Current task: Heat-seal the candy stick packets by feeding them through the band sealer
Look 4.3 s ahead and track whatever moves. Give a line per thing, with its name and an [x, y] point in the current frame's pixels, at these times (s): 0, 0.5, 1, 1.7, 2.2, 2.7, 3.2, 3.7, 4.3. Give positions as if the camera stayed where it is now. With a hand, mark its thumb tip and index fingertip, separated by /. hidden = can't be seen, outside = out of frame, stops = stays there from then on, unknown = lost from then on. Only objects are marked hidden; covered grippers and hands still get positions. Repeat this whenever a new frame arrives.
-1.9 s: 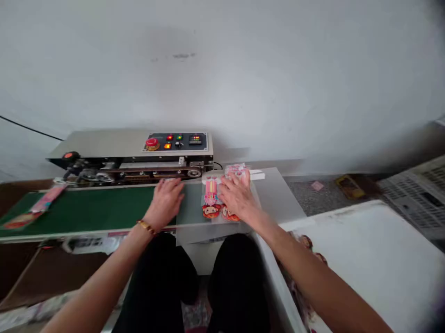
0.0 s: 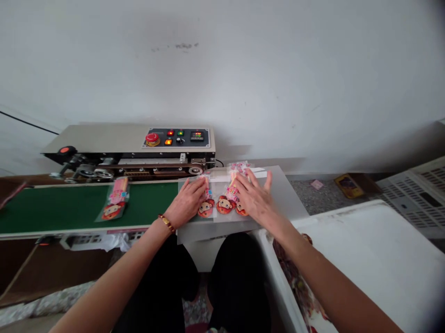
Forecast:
pink candy stick packet: [206, 199] [146, 198] [146, 198] hidden hidden hidden hidden hidden hidden
pink candy stick packet: [227, 196] [209, 197] [196, 199] [101, 202] [101, 202] hidden hidden hidden hidden
pink candy stick packet: hidden hidden [227, 199] [196, 199] [126, 200] [126, 200] hidden hidden hidden
pink candy stick packet: hidden hidden hidden [225, 197] [214, 199] [180, 198] [109, 201] [109, 201] hidden
pink candy stick packet: hidden hidden hidden hidden hidden [220, 198] [211, 198] [170, 199] [90, 201]
pink candy stick packet: hidden hidden hidden hidden hidden hidden hidden [245, 185] [241, 196]
left hand: [205, 196]/[211, 187] [195, 194]/[200, 184] [193, 197]/[195, 188] [194, 198]/[197, 189] [212, 196]/[216, 184] [182, 195]/[186, 185] [209, 195]/[213, 186] [172, 193]/[176, 184] [215, 197]/[219, 184]
right hand: [240, 190]/[230, 182] [217, 186]/[206, 184] [224, 188]/[217, 185] [225, 190]/[218, 180] [219, 192]/[214, 180] [217, 195]/[216, 182] [236, 189]/[232, 180] [204, 195]/[207, 185] [242, 193]/[238, 183]

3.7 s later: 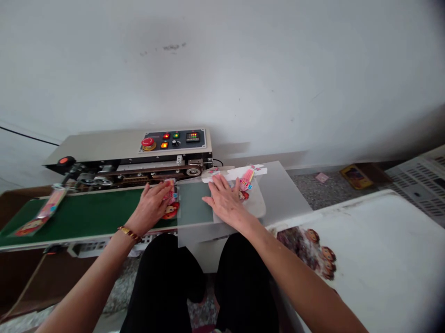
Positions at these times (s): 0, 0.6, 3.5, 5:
pink candy stick packet: [170, 202] [90, 208] hidden hidden
pink candy stick packet: [245, 183] [242, 194] hidden hidden
blue candy stick packet: hidden hidden [366, 265] [240, 195]
left hand: [171, 195]/[176, 186] [215, 197]/[218, 184] [230, 245]/[247, 236] [234, 196]/[236, 185]
right hand: [204, 196]/[206, 186] [243, 192]/[238, 181] [355, 262]/[354, 251] [239, 180]/[246, 167]

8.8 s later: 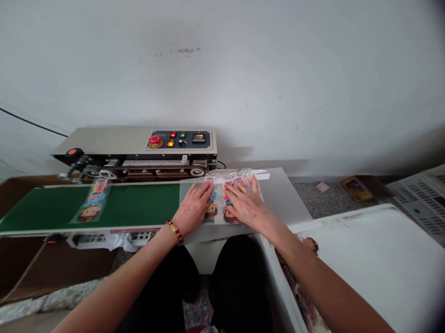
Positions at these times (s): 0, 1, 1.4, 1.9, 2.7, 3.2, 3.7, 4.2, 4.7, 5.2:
blue candy stick packet: [211, 201] [117, 201] [117, 201] hidden hidden hidden hidden hidden hidden hidden
blue candy stick packet: [230, 203] [208, 200] [164, 194] [92, 202] hidden hidden hidden hidden hidden hidden
blue candy stick packet: hidden [239, 199] [214, 197] [203, 202] hidden hidden hidden hidden hidden hidden
blue candy stick packet: hidden hidden [245, 196] [236, 200] [203, 198] [215, 211] [203, 216] [206, 216] [209, 206] [201, 201]
left hand: [207, 201]/[214, 187] [208, 200]/[215, 186] [183, 196]/[189, 187] [203, 203]/[210, 188] [198, 202]/[195, 185] [207, 191]/[206, 182] [212, 187]/[206, 189] [212, 189]/[209, 191] [202, 183]/[204, 182] [202, 197]/[207, 188]
right hand: [227, 203]/[222, 193] [236, 194]/[231, 184] [208, 192]/[207, 184] [238, 194]/[229, 185] [219, 177]/[215, 183] [223, 169]/[225, 173] [218, 177]/[220, 180] [219, 181]/[220, 184] [219, 178]/[215, 177] [234, 180]/[231, 177]

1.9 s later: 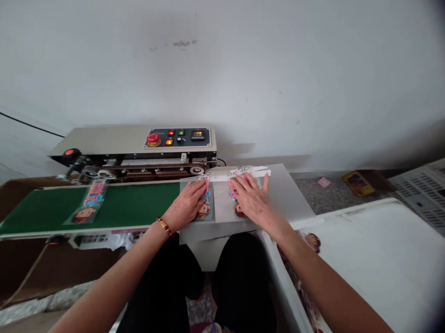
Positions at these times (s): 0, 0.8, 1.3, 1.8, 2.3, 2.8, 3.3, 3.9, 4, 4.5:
blue candy stick packet: [237, 197] [202, 197] [215, 209] [203, 215] [206, 215] [209, 204] [201, 199] [111, 202] stops
blue candy stick packet: hidden [238, 201] [238, 201] [238, 201] [238, 201] [238, 201] [237, 196] [213, 199] [211, 198] [160, 194]
blue candy stick packet: hidden hidden hidden hidden hidden hidden hidden hidden [245, 193] [213, 196]
left hand: [203, 201]/[210, 185] [198, 201]/[194, 183] [207, 188]/[206, 179] [211, 185]/[206, 187] [212, 187]/[209, 188] [202, 181]/[204, 180] [203, 195]/[207, 185] [210, 195]/[216, 185] [210, 195]/[216, 184] [173, 194]/[179, 185]
right hand: [239, 191]/[229, 182] [219, 175]/[215, 181] [222, 166]/[225, 170] [218, 174]/[220, 177] [219, 179]/[220, 182] [219, 175]/[215, 175] [234, 177]/[231, 174] [226, 181]/[221, 178] [239, 182]/[232, 177] [208, 189]/[204, 182]

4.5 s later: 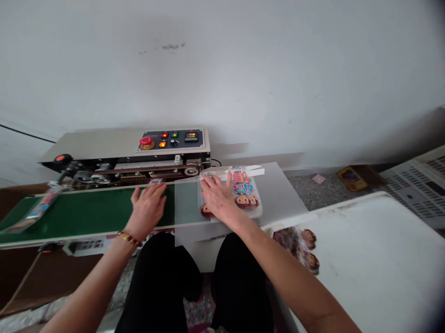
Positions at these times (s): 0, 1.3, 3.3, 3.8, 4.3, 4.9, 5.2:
blue candy stick packet: [209, 197] [83, 208] hidden hidden hidden hidden hidden
blue candy stick packet: [241, 190] [185, 200] hidden hidden hidden hidden hidden
blue candy stick packet: hidden hidden hidden hidden hidden [241, 204] [220, 194]
blue candy stick packet: hidden hidden hidden hidden [389, 319] [250, 204] [242, 203]
left hand: [169, 196]/[175, 187] [182, 201]/[188, 188] unknown
right hand: [204, 190]/[200, 183] [233, 188]/[229, 178] [326, 303]/[312, 273] [317, 311]/[307, 284] [351, 296]/[339, 265] [235, 188]/[246, 184] [234, 181]/[244, 175]

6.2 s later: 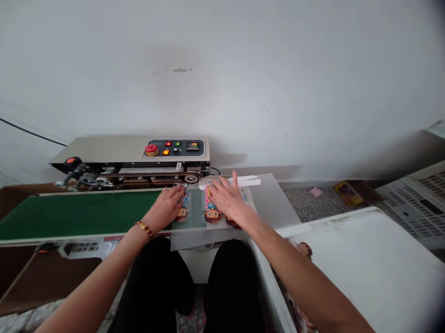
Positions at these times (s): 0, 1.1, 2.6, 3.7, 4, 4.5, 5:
blue candy stick packet: [182, 204] [26, 213] hidden hidden hidden hidden hidden
blue candy stick packet: [212, 204] [210, 209] [78, 209] hidden hidden hidden hidden
blue candy stick packet: hidden hidden [181, 204] [41, 208] hidden hidden hidden
blue candy stick packet: hidden hidden [218, 205] [162, 204] [121, 206] [121, 206] hidden
blue candy stick packet: hidden hidden hidden [209, 202] [211, 204] [201, 204] [195, 204]
left hand: [178, 202]/[185, 192] [207, 208]/[212, 197] [180, 200]/[185, 191] [169, 201]/[175, 192] [207, 204]/[211, 191] [200, 206]/[207, 191] [194, 204]/[202, 191]
right hand: [212, 193]/[208, 192] [213, 187]/[205, 189] [223, 198]/[218, 196] [205, 198]/[204, 193] [222, 195]/[217, 190] [215, 187]/[208, 187] [235, 194]/[224, 188]

